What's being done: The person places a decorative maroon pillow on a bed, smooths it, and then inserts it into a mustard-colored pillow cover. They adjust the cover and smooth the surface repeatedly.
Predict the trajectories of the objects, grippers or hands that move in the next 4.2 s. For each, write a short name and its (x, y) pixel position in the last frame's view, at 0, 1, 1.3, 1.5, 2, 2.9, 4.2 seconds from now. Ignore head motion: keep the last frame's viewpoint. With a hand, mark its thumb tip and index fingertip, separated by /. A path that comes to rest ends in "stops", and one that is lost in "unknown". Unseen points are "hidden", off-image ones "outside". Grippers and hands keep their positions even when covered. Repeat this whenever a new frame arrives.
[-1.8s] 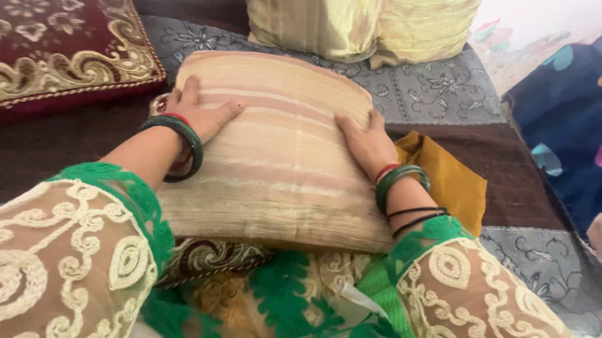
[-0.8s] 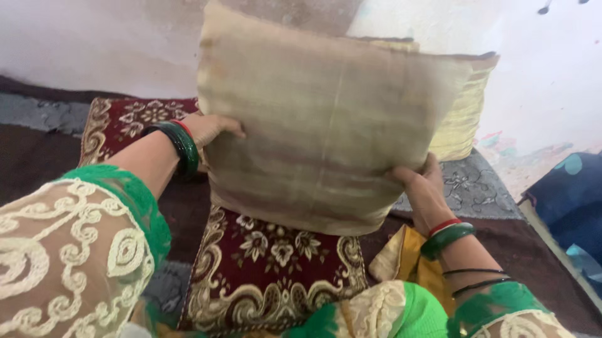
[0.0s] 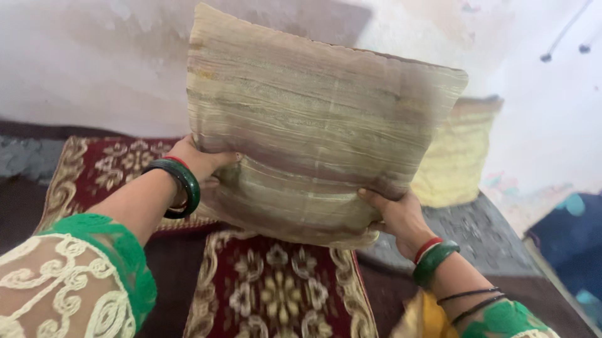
beige striped cushion: hidden (233, 105) (230, 112) (230, 115) (244, 210) stops
left hand: (236, 157)/(214, 144) (183, 93)/(176, 87) (227, 136)/(213, 125) (226, 143)/(211, 124) (260, 195)/(236, 183) (242, 266)/(227, 235) (235, 270)/(221, 239)
right hand: (363, 192)/(372, 184) (300, 136)/(312, 129) (301, 139)/(310, 123) (299, 145)/(316, 135) (276, 187)/(285, 173) (282, 251)/(315, 200) (266, 309)/(282, 257)

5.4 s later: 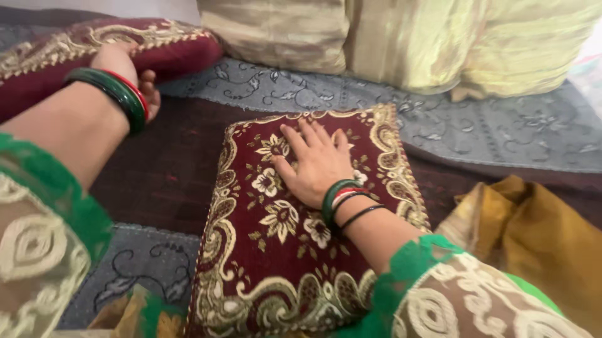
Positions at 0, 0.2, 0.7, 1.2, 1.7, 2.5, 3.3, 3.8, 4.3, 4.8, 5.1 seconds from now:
maroon floral cushion: (85, 56) (116, 63) (294, 160) (273, 153) (294, 164) (312, 172) (300, 169) (293, 168) (292, 177) (300, 180) (303, 185)
left hand: (128, 43)/(136, 60) (189, 24)/(192, 43) (377, 102)/(354, 98) (309, 76)/(298, 64) (323, 130)/(312, 96) (312, 130)/(282, 91) (297, 134)/(277, 98) (290, 132)/(273, 96) (283, 127)/(271, 97) (283, 131)/(275, 99) (288, 128)/(281, 106)
right hand: (273, 160)/(286, 124) (310, 110)/(307, 113) (405, 105)/(394, 121) (375, 75)/(380, 73) (466, 194)/(463, 180) (474, 102)/(556, 40) (427, 135)/(496, 56) (368, 115)/(417, 58) (312, 142)/(326, 99) (301, 145)/(309, 104) (295, 144)/(305, 98)

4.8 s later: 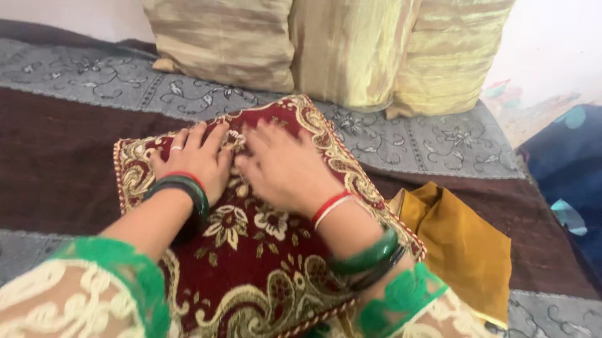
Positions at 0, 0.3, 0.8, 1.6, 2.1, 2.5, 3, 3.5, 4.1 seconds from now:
left hand: (230, 148)/(222, 120) (234, 146)/(229, 126) (238, 140)/(230, 121) (230, 144)/(223, 121) (233, 144)/(224, 122) (233, 143)/(223, 120) (233, 142)/(221, 117) (211, 93)/(183, 52) (178, 143)/(181, 141)
right hand: (242, 160)/(249, 124) (236, 159)/(244, 119) (247, 154)/(250, 117) (243, 152)/(250, 118) (289, 104)/(300, 75) (343, 114)/(360, 85) (293, 190)/(309, 149) (275, 193)/(287, 151) (179, 246)/(182, 182)

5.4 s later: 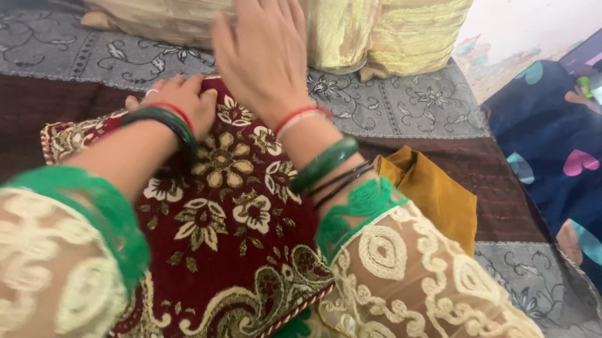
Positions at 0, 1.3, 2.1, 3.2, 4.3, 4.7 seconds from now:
maroon floral cushion: (221, 178) (244, 179) (253, 177) (246, 183) (255, 179) (257, 176)
left hand: (206, 94)/(194, 83) (199, 144)/(152, 122) (253, 105)/(234, 70) (215, 110)/(189, 85) (176, 128)/(159, 117) (134, 161)/(137, 167)
right hand: (219, 42)/(230, 20) (297, 145)/(322, 115) (325, 101)/(365, 28) (247, 120)/(256, 64) (301, 81)/(329, 28) (156, 133)/(167, 67)

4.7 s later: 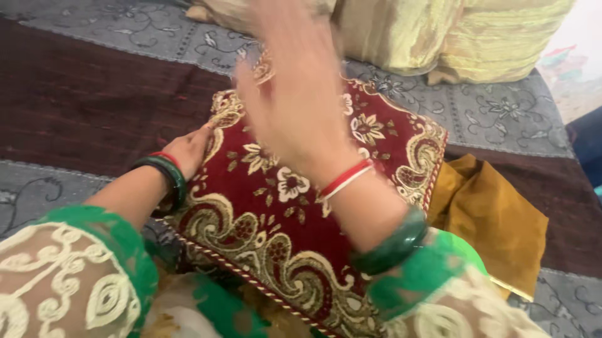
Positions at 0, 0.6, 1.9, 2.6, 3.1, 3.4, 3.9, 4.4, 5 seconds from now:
maroon floral cushion: (306, 155) (325, 149) (316, 155) (298, 154) (305, 156) (305, 165) (301, 155) (298, 156) (299, 162)
left hand: (206, 126)/(206, 134) (162, 109)/(182, 122) (290, 94)/(275, 67) (286, 83)/(280, 59) (289, 93)/(279, 67) (287, 98)/(277, 72) (282, 91)/(274, 70) stops
right hand: (239, 89)/(253, 37) (159, 178)/(156, 126) (341, 55)/(355, 3) (308, 91)/(316, 53) (315, 44)/(326, 14) (279, 81)/(279, 64) (343, 49)/(353, 27) (412, 58)/(426, 30) (357, 150)/(370, 116)

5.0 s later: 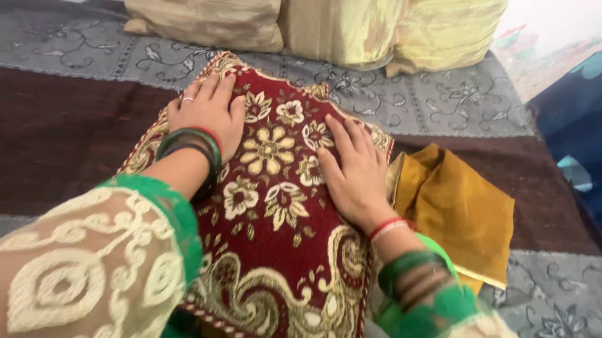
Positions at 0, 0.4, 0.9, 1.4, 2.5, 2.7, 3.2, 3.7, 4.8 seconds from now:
maroon floral cushion: (265, 167) (262, 167) (276, 163) (276, 158) (257, 166) (260, 164) (267, 168) (267, 164) (276, 168)
left hand: (241, 96)/(230, 69) (228, 152)/(170, 112) (266, 115)/(249, 56) (252, 104)/(236, 71) (223, 101)/(216, 79) (221, 102)/(215, 78) (273, 97)/(262, 70) (265, 95)/(260, 77) (209, 95)/(209, 86)
right hand: (322, 150)/(333, 113) (317, 115)/(344, 113) (367, 177)/(387, 187) (312, 78)/(340, 21) (249, 108)/(256, 69) (263, 118)/(273, 73) (274, 109)/(290, 80) (290, 71)/(288, 51) (189, 118)/(200, 54)

